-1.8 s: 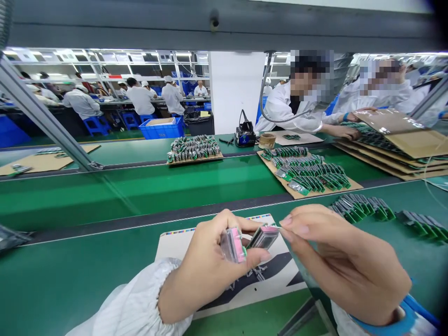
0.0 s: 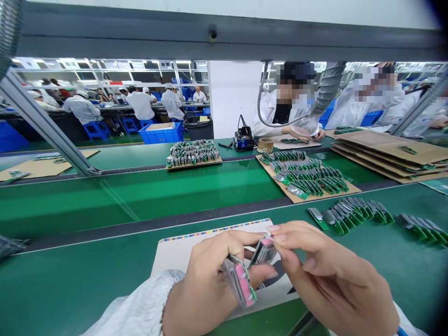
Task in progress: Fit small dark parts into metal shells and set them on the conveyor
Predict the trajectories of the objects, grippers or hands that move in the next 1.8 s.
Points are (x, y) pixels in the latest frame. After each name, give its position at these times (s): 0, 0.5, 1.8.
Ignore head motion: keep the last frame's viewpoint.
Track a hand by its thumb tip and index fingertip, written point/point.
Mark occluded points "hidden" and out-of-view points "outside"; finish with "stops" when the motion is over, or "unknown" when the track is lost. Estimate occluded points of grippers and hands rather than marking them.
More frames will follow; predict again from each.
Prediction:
metal shell module with pink strip and green circuit board: (239, 282) (240, 285) (246, 297)
left hand: (273, 273)/(242, 276) (273, 271)/(244, 280) (267, 273)/(244, 289)
right hand: (289, 253)/(311, 287) (290, 248)/(312, 283) (282, 246)/(301, 239)

